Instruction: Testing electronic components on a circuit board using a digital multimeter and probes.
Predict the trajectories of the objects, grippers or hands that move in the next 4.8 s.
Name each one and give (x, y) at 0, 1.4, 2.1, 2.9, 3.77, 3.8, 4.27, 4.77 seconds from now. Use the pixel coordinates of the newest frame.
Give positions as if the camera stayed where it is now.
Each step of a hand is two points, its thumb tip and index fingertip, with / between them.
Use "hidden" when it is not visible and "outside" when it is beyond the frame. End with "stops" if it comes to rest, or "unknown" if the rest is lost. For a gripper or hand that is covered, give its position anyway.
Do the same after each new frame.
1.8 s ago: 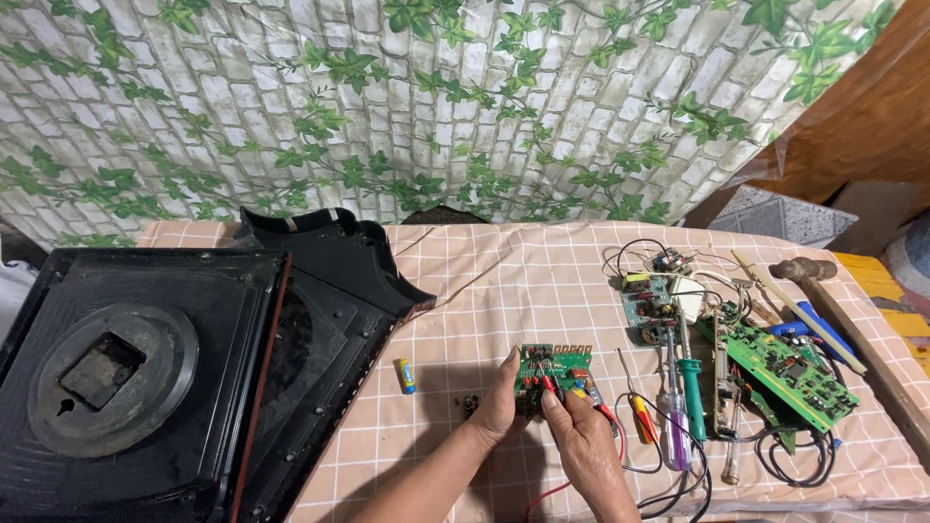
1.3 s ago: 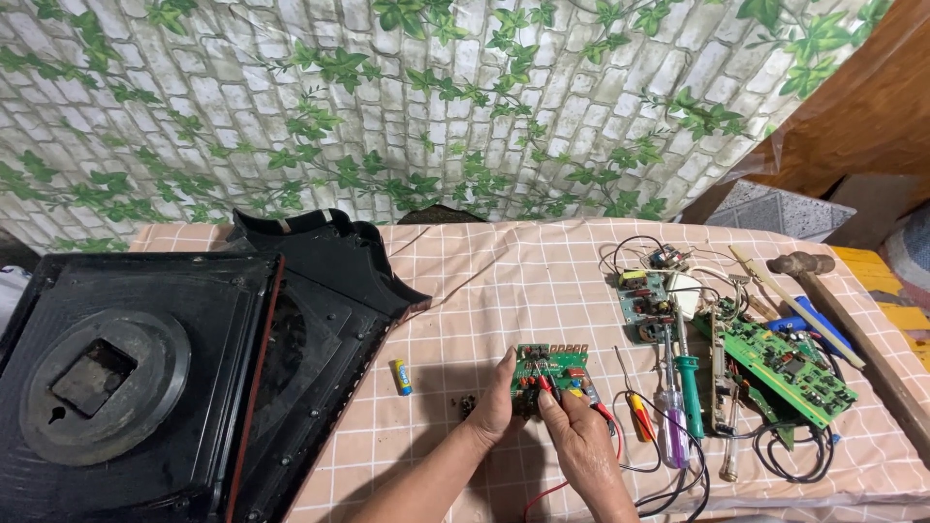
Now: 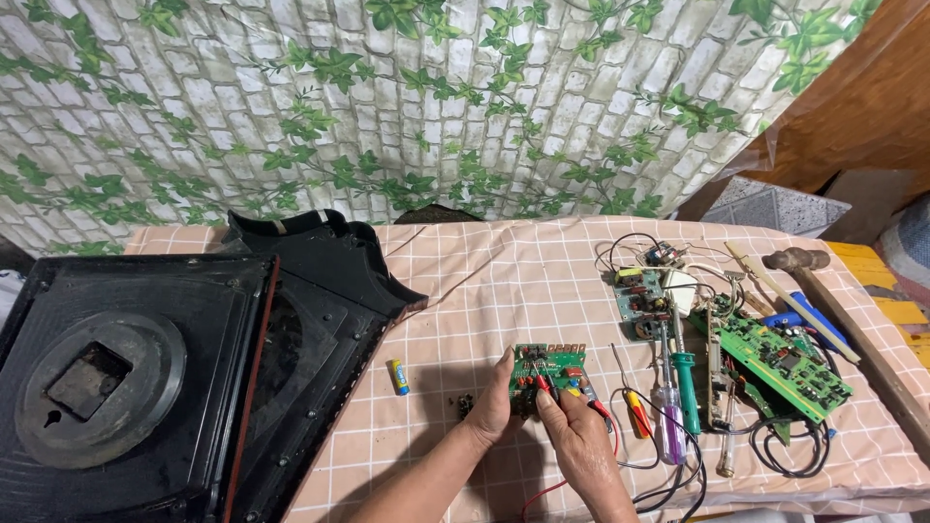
small green circuit board: (548, 370) (547, 370) (537, 368) (508, 346) (510, 348) (510, 348) (511, 347) (505, 355)
red and black test probes: (546, 386) (545, 386) (557, 386) (771, 347) (576, 378) stops
left hand: (512, 347)/(556, 355) (510, 346)/(552, 351) (500, 339)/(544, 348) (474, 326)/(532, 326) (474, 327)/(531, 328) (475, 327)/(531, 328) (472, 328)/(532, 327) outside
right hand: (542, 394)/(560, 429) (541, 392)/(560, 427) (555, 398)/(547, 420) (754, 356)/(770, 387) (578, 388)/(591, 388) (578, 388)/(591, 387) (535, 411)/(579, 365) (550, 404)/(582, 368)

